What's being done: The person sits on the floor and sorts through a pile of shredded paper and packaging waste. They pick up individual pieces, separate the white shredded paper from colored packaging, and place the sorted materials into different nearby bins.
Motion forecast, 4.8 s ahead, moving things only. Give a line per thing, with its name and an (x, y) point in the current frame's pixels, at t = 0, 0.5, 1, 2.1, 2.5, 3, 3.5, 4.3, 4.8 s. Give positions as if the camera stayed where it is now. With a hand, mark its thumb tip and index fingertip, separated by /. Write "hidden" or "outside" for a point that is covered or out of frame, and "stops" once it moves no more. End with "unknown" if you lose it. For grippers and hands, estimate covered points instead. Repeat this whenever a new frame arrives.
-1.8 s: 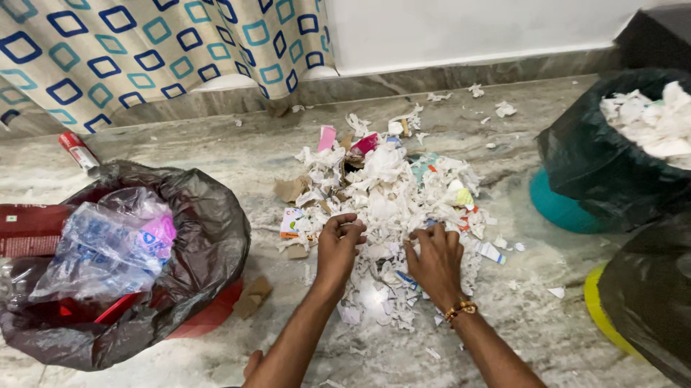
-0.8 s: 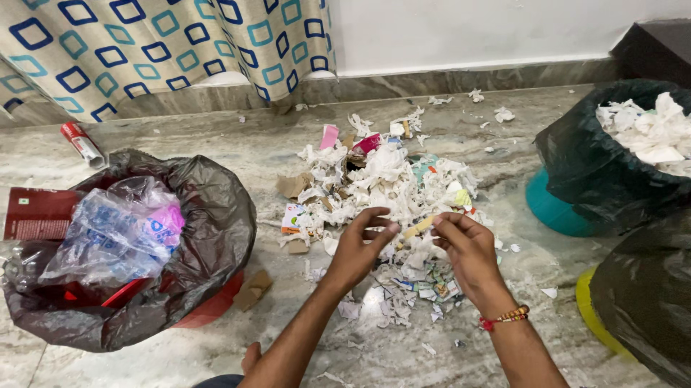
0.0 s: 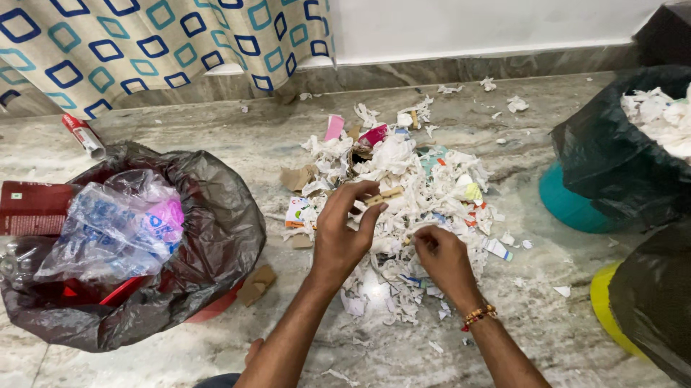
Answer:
wooden clothespin: (383, 196) (380, 197) (375, 200) (348, 233) (346, 239) (353, 239) (366, 240) (380, 246) (431, 222)
wooden clothespin: (408, 239) (415, 240) (423, 240) outside outside hidden hidden hidden hidden
left hand: (383, 206)/(374, 185) (382, 203)/(373, 183) (376, 207)/(364, 187) (347, 240)/(344, 226) (348, 248)/(342, 236) (354, 248)/(349, 235) (367, 251)/(364, 238) (377, 257)/(372, 230) (372, 251)/(362, 211)
right hand: (415, 240)/(418, 237) (408, 245)/(413, 240) (433, 243)/(440, 237) outside outside outside (639, 266)/(646, 249) (387, 262)/(389, 235) (437, 235)/(437, 217)

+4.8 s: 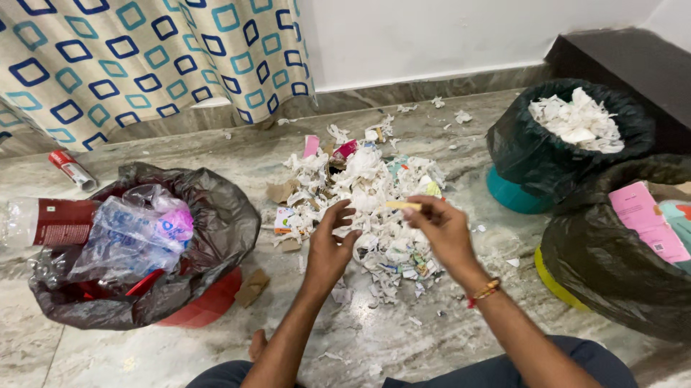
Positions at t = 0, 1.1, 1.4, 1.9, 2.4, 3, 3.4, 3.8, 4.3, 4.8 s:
large wad of white tissue paper: (365, 166) (365, 166) (365, 166) (365, 166) (365, 166) (357, 160) (358, 185) (385, 216) (388, 220) (379, 226)
left hand: (359, 233)/(348, 201) (344, 219)/(332, 198) (343, 216)/(331, 196) (336, 215)/(325, 198) (328, 205)/(318, 191) (325, 197)/(318, 184) (325, 197)/(319, 185) (333, 202)/(327, 194) (375, 221)/(365, 205) (378, 228)/(377, 230)
right hand: (410, 215)/(408, 201) outside (679, 184)/outside (493, 214)/(495, 200) (406, 213)/(403, 194) (358, 194)/(339, 166) (375, 186)/(364, 183) (395, 218)/(383, 209) (408, 222)/(407, 218) (379, 232)/(383, 209)

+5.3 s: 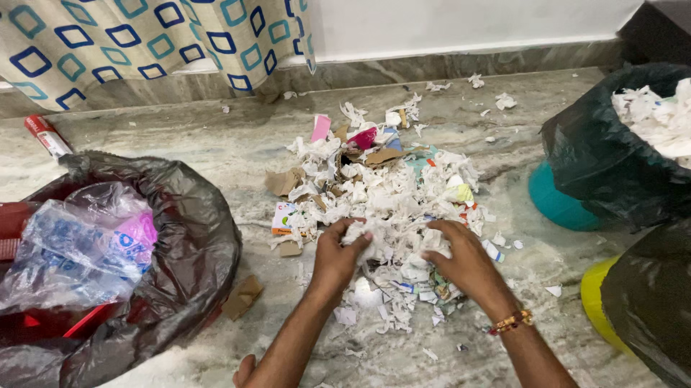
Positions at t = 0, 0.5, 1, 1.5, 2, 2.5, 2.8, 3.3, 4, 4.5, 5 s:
large wad of white tissue paper: (357, 232) (332, 214) (343, 217) (385, 237) (374, 236) (344, 219) (335, 219) (332, 219) (388, 251) stops
left hand: (370, 235)/(364, 221) (343, 222)/(334, 198) (354, 221)/(345, 201) (384, 238)/(378, 224) (388, 240)/(386, 230) (358, 219)/(353, 209) (351, 217)/(344, 205) (349, 217)/(340, 205) (389, 237)/(365, 238) (397, 250)/(375, 233) (404, 258)/(390, 235)
right hand: (423, 254)/(428, 224) (419, 256)/(423, 238) (435, 239)/(434, 229) (406, 247)/(405, 226) (390, 252)/(390, 221) (409, 230)/(411, 203) (392, 220)/(388, 200) (428, 231)/(428, 211) (416, 265)/(410, 249) (398, 276)/(402, 229) (407, 267)/(406, 236)

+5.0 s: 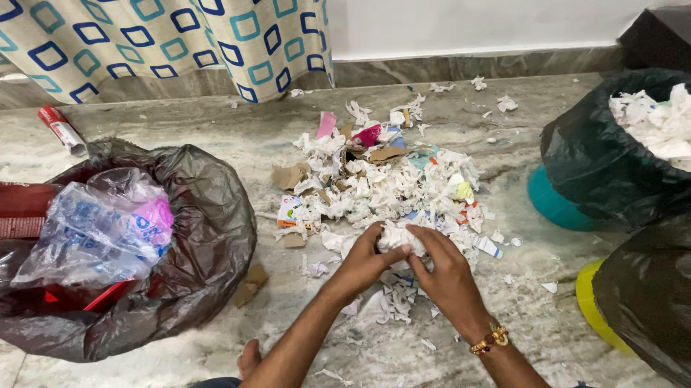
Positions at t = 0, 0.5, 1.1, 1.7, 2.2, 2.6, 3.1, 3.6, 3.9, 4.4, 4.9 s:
large wad of white tissue paper: (397, 239) (404, 253) (476, 204) outside (642, 127) (617, 128) (672, 125) stops
clump of white shredded paper: hidden hidden hidden hidden hidden hidden hidden hidden hidden (437, 245) (417, 243)
left hand: (407, 249)/(394, 229) (389, 226)/(411, 233) (367, 208)/(366, 199) (364, 208)/(364, 202) (371, 210)/(371, 205) (374, 209)/(375, 206) (371, 210)/(371, 206) (365, 208)/(365, 202) (363, 208)/(365, 203) (363, 210)/(365, 206) (417, 258)/(408, 218)
right hand: (411, 257)/(410, 227) (411, 261)/(408, 231) (486, 212)/(493, 186) outside (635, 152)/(627, 134) (617, 150)/(601, 146) (665, 127)/(684, 80) (518, 204)/(522, 181) (449, 262)/(461, 226) (448, 255)/(446, 237) (434, 257)/(436, 225)

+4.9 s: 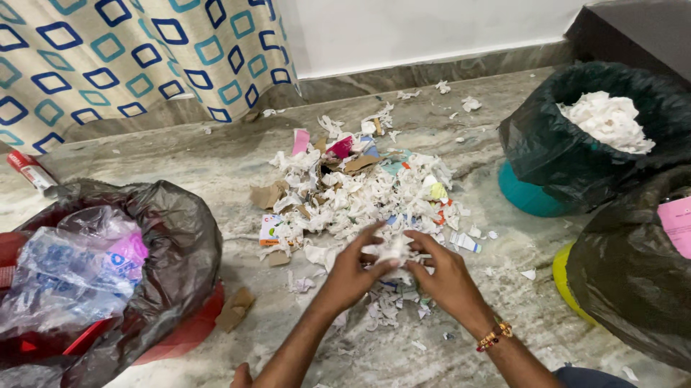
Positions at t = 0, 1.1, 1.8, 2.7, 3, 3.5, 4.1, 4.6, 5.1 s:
clump of white shredded paper: (391, 251) (375, 254) (374, 257) (531, 166) (650, 83) (579, 121) (590, 123) stops
left hand: (392, 266)/(381, 228) (383, 263)/(377, 242) (372, 270)/(370, 222) (331, 213)/(329, 201) (326, 212)/(327, 205) (334, 212)/(337, 205) (327, 216)/(330, 209) (317, 219)/(319, 210) (321, 221)/(323, 212)
right hand: (409, 263)/(407, 232) (386, 275)/(384, 239) (387, 282)/(377, 257) (529, 181)/(539, 172) (633, 105)/(656, 96) (583, 146)/(574, 136) (612, 102)/(624, 85) (418, 256)/(424, 218) (386, 288)/(378, 259)

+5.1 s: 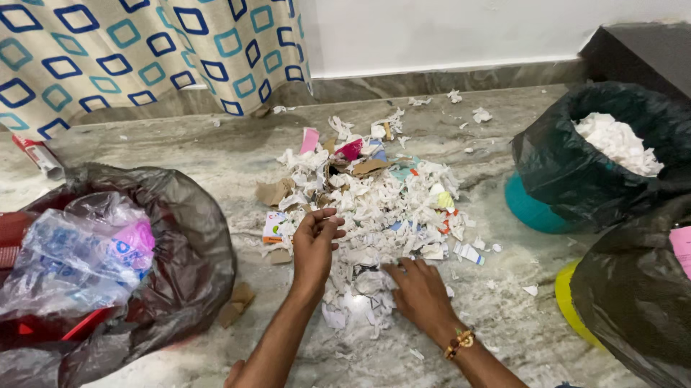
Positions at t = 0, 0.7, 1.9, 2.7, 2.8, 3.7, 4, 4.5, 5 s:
bunch of white and printed paper scraps: hidden (391, 264) (415, 245) (668, 107) (686, 107) (617, 140) stops
left hand: (332, 222)/(334, 213) (388, 265)/(383, 249) (355, 232)/(353, 226) (349, 229)/(347, 222) (350, 229)/(349, 222) (351, 230)/(350, 223) (350, 230)/(348, 223) (362, 264)/(337, 223) (335, 308)/(329, 245)
right hand: (391, 293)/(385, 264) (399, 273)/(392, 247) (414, 255)/(413, 247) (656, 121)/(659, 116) (670, 118)/(675, 114) (527, 177)/(533, 167) (479, 229)/(481, 221) (420, 268)/(426, 250) (404, 310)/(424, 270)

